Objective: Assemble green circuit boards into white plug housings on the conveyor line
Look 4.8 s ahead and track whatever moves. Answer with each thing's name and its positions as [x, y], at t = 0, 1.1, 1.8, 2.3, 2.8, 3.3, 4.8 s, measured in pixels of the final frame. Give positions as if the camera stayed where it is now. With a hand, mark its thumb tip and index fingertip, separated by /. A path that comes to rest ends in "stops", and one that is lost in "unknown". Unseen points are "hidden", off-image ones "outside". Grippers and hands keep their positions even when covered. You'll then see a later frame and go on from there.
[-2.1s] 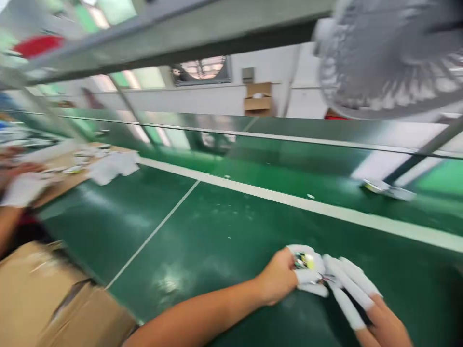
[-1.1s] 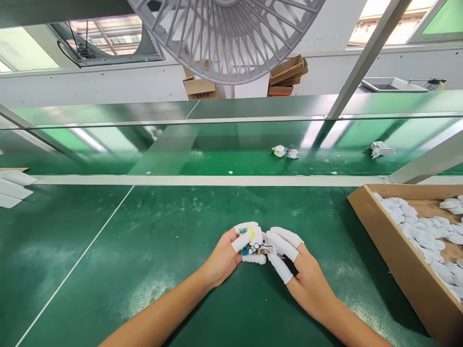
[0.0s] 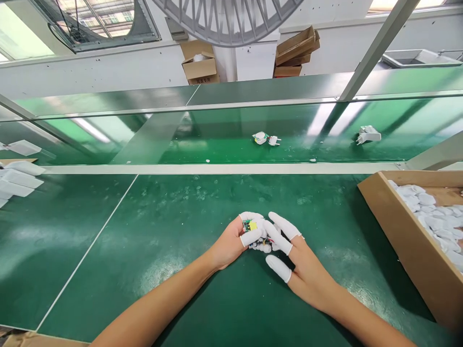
green circuit board with wired white plug: [255, 232] [257, 229] [262, 236] [265, 245] [264, 247] [266, 256] [262, 261]
left hand: [263, 231]/[262, 221] [266, 237]/[265, 216] [269, 247]/[272, 223] [271, 258]/[277, 242] [269, 255]/[273, 247] [271, 247]/[279, 251] [270, 239]/[274, 250]
right hand: [273, 255]/[265, 225] [263, 249]/[260, 221] [273, 249]/[267, 219] [276, 255]/[264, 225] [278, 258]/[262, 234] [274, 258]/[264, 240] [270, 264]/[262, 237]

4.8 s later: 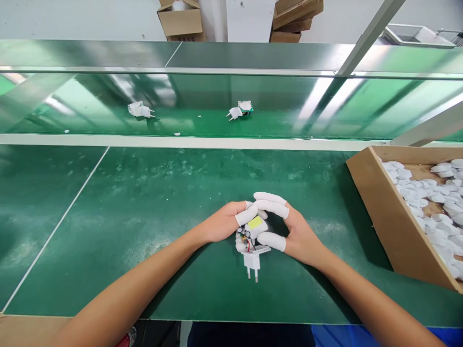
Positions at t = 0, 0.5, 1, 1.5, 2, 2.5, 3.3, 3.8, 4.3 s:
green circuit board with wired white plug: [252, 231] [251, 237] [252, 240] [253, 238] [254, 238] [253, 237] [248, 240] [251, 246] [252, 253]
left hand: [260, 211]/[264, 222] [261, 210]/[261, 234] [265, 210]/[263, 238] [262, 215]/[257, 235] [263, 214]/[255, 233] [262, 209]/[253, 231] [258, 203]/[251, 232] [264, 219]/[258, 238] [264, 274]/[272, 257]
right hand: [259, 234]/[253, 209] [248, 250]/[244, 217] [256, 245]/[249, 224] [254, 243]/[247, 215] [256, 244]/[245, 216] [253, 246]/[245, 216] [258, 243]/[247, 218] [244, 260]/[240, 208] [254, 296]/[236, 214]

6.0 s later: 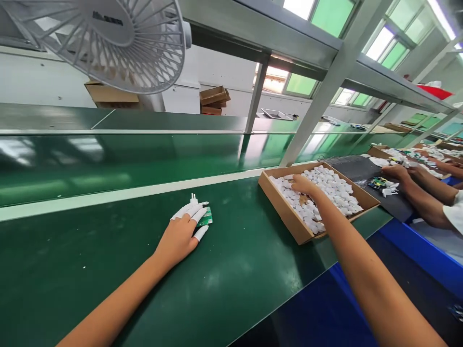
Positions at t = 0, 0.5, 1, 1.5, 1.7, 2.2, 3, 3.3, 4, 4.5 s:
green circuit board with wired white plug: [203, 215] [205, 230] [205, 232] [208, 229] [210, 230] [206, 229] [195, 251] [193, 258] [197, 263] [197, 264]
small white pad: hidden [247, 193] [209, 226] [209, 227] [209, 225] [208, 225] [201, 256] [198, 264] stops
left hand: [202, 224]/[204, 209] [193, 232]/[192, 218] [203, 247]/[208, 227] [205, 242]/[211, 230] [207, 243]/[214, 226] [194, 232]/[197, 222] [212, 262]/[214, 233] [209, 262]/[215, 255] [203, 259]/[213, 271] [209, 266]/[219, 266]
right hand: [283, 183]/[284, 180] [249, 199]/[247, 192] [211, 231]/[203, 223] [210, 234]/[206, 227] [212, 243]/[211, 217] [207, 242]/[212, 223] [204, 262]/[193, 236] [204, 269]/[194, 242] [206, 271]/[191, 246] [205, 274]/[192, 248]

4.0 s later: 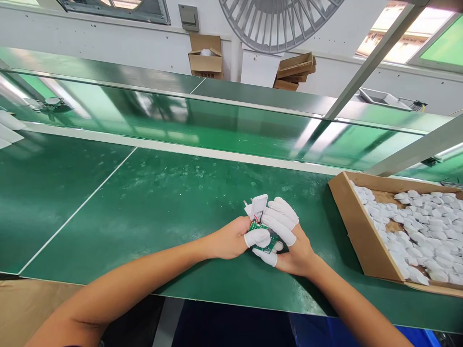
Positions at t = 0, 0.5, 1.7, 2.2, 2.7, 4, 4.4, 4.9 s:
left hand: [274, 237]/[274, 249] [276, 246]/[280, 248] [272, 245]/[278, 236] [275, 243]/[275, 232] [276, 251]/[275, 226] [275, 250]/[279, 237] [274, 250]/[279, 230] [278, 249]/[281, 231]

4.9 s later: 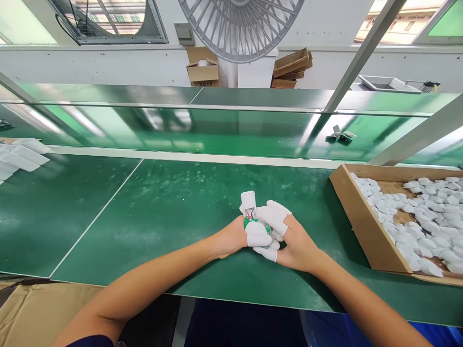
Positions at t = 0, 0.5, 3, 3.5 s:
left hand: [273, 245]/[277, 227] [270, 222]/[276, 218] unknown

